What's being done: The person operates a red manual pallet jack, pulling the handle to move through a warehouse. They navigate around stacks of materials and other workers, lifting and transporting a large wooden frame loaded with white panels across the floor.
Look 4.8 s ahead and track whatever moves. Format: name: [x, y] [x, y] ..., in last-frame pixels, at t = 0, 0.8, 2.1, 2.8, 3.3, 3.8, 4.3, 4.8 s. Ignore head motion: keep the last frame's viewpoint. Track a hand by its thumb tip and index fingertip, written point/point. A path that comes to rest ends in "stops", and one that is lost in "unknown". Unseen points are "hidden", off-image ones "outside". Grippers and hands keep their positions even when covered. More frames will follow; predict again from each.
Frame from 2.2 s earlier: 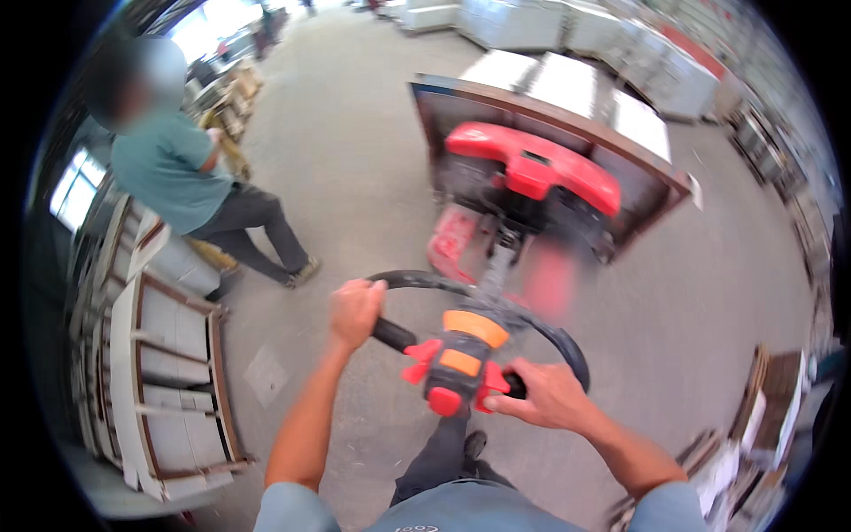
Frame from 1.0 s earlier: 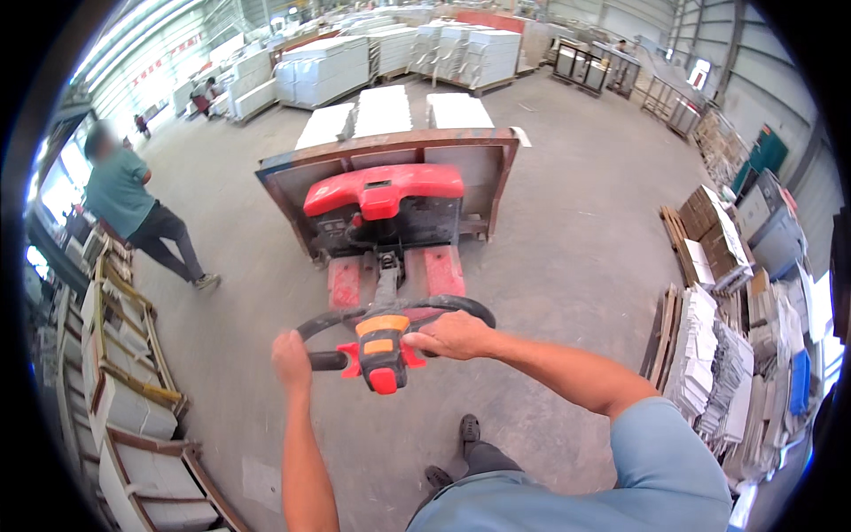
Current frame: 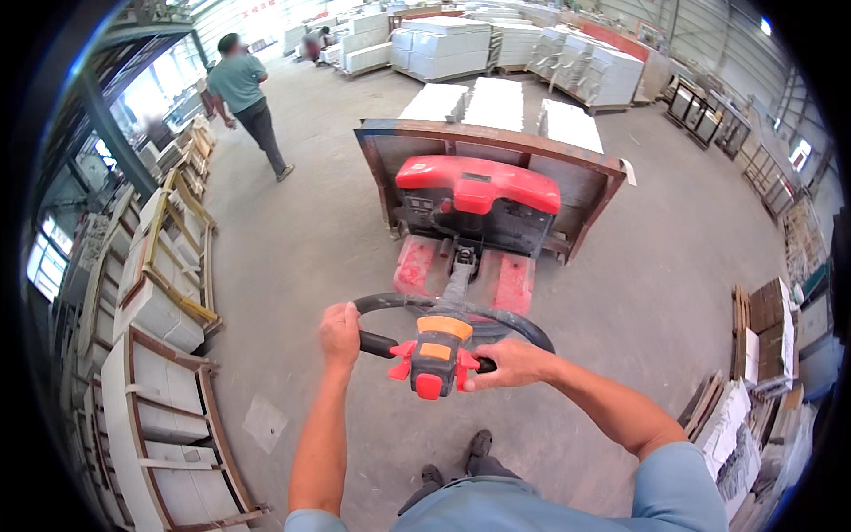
red pallet jack: [468, 249] [453, 270] [382, 423] [377, 480] [371, 454] [383, 382] [363, 364] [456, 317]
large frame loaded with white panels: [489, 138] [470, 153] [384, 281] [388, 367] [384, 333] [397, 247] [364, 247] [460, 200]
left hand: [347, 305]/[357, 321] [342, 321]/[352, 341] [284, 443]/[302, 458] [261, 500]/[264, 492] [247, 456]/[252, 453] [245, 355]/[249, 357] [274, 311]/[272, 296] [322, 264]/[324, 251]
right hand: [467, 387]/[480, 368] [459, 408]/[482, 384] outside/[435, 521] outside outside [297, 467]/[302, 485] [285, 419]/[295, 441] [350, 367]/[354, 389]

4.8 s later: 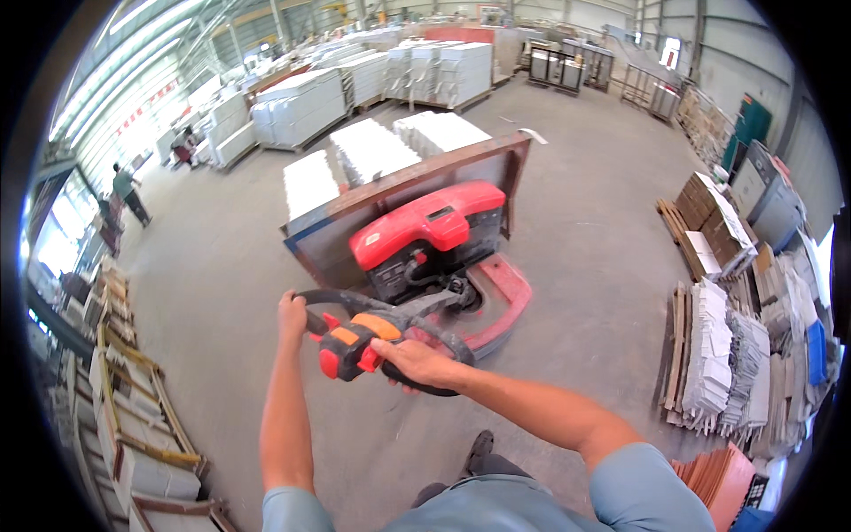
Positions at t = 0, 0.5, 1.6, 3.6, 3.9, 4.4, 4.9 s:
red pallet jack: [436, 277] [476, 195] [528, 126] [507, 84] [499, 75] [486, 70] [469, 64]
large frame loaded with white panels: [399, 181] [443, 133] [496, 89] [483, 65] [478, 58] [468, 53] [453, 50]
left hand: [297, 299]/[292, 291] [389, 202]/[381, 212] [485, 140]/[475, 152] [507, 98]/[507, 108] [500, 88]/[502, 97] [489, 79]/[491, 89] [479, 72]/[481, 81]
right hand: [376, 339]/[385, 371] [453, 213]/[455, 243] [546, 152]/[537, 150] [535, 93]/[539, 97] [525, 79]/[528, 83] [505, 70]/[506, 75] [488, 67]/[488, 72]

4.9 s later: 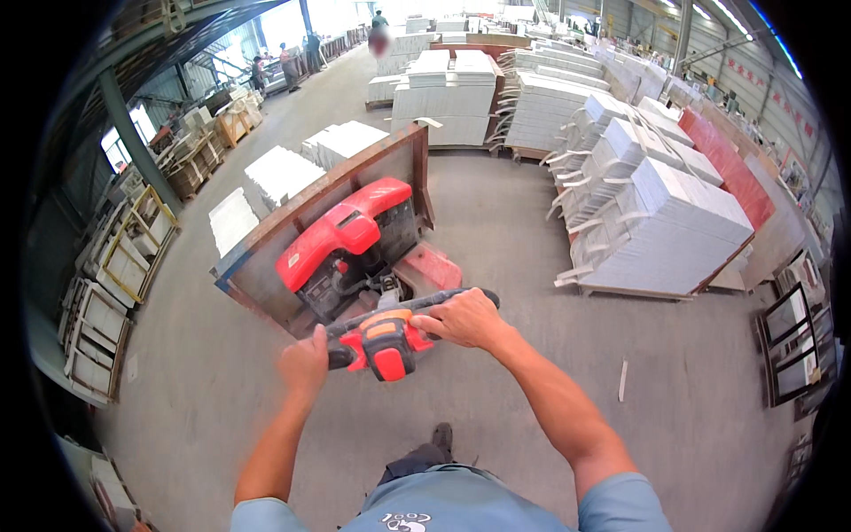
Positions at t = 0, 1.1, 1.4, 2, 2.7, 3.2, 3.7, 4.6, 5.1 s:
red pallet jack: [367, 266] [388, 166] [388, 158] [366, 136] [365, 125] [368, 131] [372, 129] [399, 115] [406, 105]
large frame loaded with white panels: [315, 192] [357, 121] [359, 118] [342, 107] [344, 100] [345, 105] [349, 104] [376, 86] [386, 79]
left hand: [319, 327]/[316, 348] [369, 205]/[366, 228] [379, 193]/[376, 212] [371, 169]/[357, 175] [368, 153]/[355, 159] [387, 163]/[374, 166] [392, 160]/[378, 162] [439, 141]/[429, 141] [449, 117]/[442, 118]
right hand: [416, 324]/[440, 326] [434, 181]/[451, 188] [430, 169]/[444, 174] [403, 126]/[416, 136] [396, 114]/[406, 124] [407, 124]/[417, 131] [409, 121]/[419, 128] [438, 111]/[443, 113] [434, 97]/[437, 98]

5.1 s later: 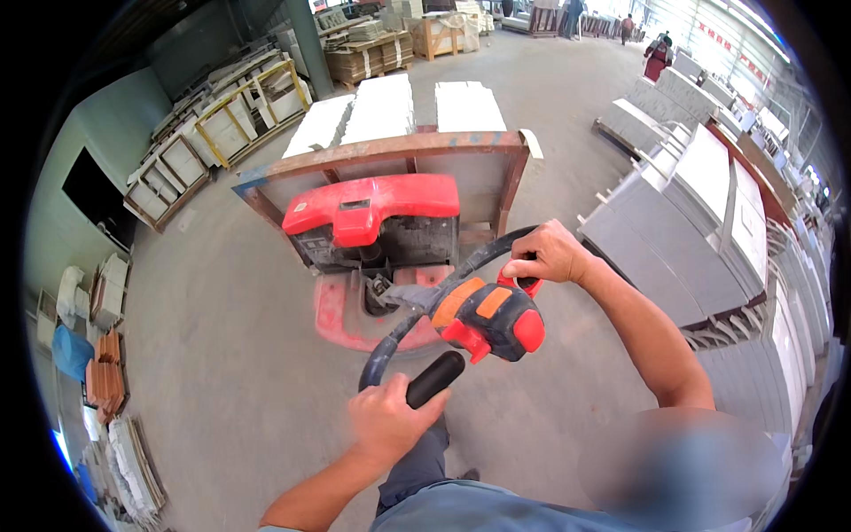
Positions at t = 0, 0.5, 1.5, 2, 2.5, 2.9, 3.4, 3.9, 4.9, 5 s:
red pallet jack: [380, 269] [383, 276] [386, 169] [353, 152] [391, 132] [399, 132] [417, 109] [438, 86] [473, 61] [477, 58]
large frame loaded with white panels: [386, 146] [398, 154] [418, 94] [393, 83] [432, 70] [451, 69] [458, 57] [475, 44] [496, 29] [499, 27]
left hand: [443, 394]/[408, 393] [407, 386]/[401, 403] [284, 254]/[291, 255] [261, 224]/[268, 223] [261, 198]/[265, 202] [255, 172]/[258, 174] [321, 122]/[324, 131] [349, 90]/[351, 101] [429, 63]/[421, 75] [435, 59]/[427, 71]
right hand: [506, 271]/[529, 263] [492, 283]/[515, 275] [407, 167]/[441, 204] [355, 194]/[387, 227] [331, 184]/[352, 220] [302, 165]/[311, 208] [371, 128]/[380, 159] [395, 90]/[402, 116] [459, 72]/[463, 92] [466, 69]/[470, 87]

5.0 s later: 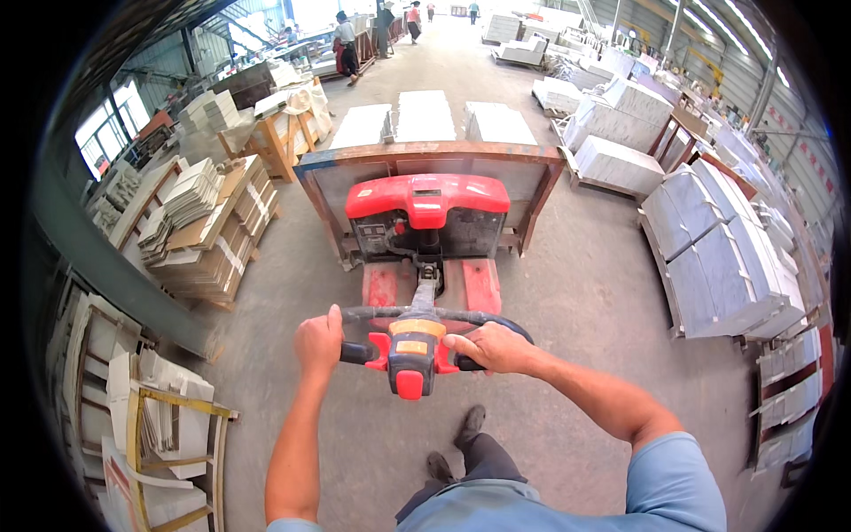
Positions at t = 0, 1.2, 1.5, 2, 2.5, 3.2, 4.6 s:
red pallet jack: [427, 263] [434, 150] [433, 134] [437, 109] [433, 95] [425, 78] [415, 62]
large frame loaded with white panels: [428, 150] [431, 86] [429, 78] [436, 64] [432, 57] [426, 49] [418, 40]
left hand: [334, 306]/[336, 335] [387, 181]/[381, 201] [401, 159]/[396, 175] [398, 127]/[394, 143] [415, 108]/[410, 122] [407, 86]/[404, 96] [390, 71]/[388, 78]
right hand: [450, 337]/[475, 363] [468, 186]/[469, 195] [475, 164]/[479, 174] [465, 127]/[478, 141] [471, 106]/[477, 117] [453, 82]/[466, 94] [428, 65]/[438, 77]

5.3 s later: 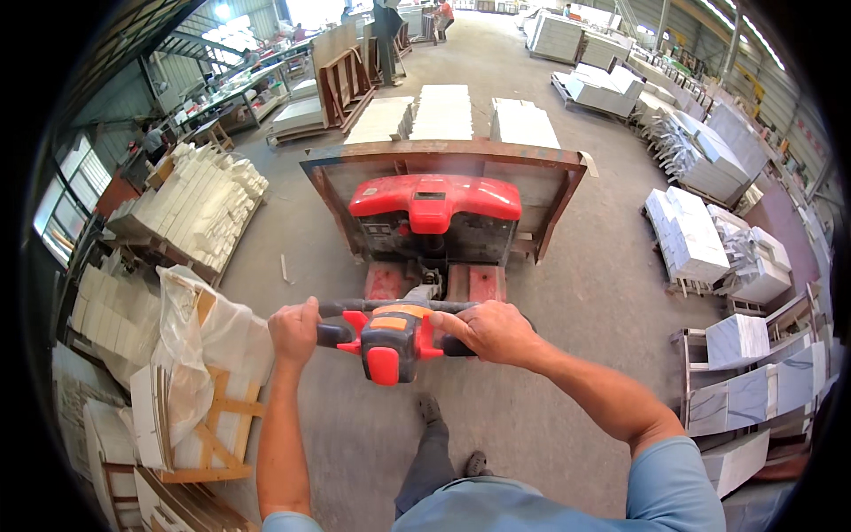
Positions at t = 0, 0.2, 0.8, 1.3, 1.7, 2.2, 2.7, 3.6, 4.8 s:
red pallet jack: [431, 259] [428, 228] [434, 164] [437, 129] [434, 109] [435, 90] [440, 79] [444, 63] [458, 49]
large frame loaded with white panels: [443, 148] [438, 128] [442, 92] [445, 74] [439, 63] [440, 53] [447, 46] [448, 36] [459, 28]
left hand: [313, 297]/[317, 320] [331, 267]/[333, 288] [356, 192]/[353, 213] [371, 149]/[369, 170] [392, 124]/[387, 143] [397, 98]/[392, 114] [389, 87]/[387, 101] [411, 67]/[408, 77] [439, 51]/[437, 59]
right hand: [437, 318]/[467, 339] [450, 278]/[469, 304] [455, 189]/[476, 222] [458, 143]/[478, 172] [466, 117]/[479, 143] [461, 93]/[475, 116] [447, 84]/[459, 104] [458, 67]/[466, 82] [475, 51]/[480, 63]

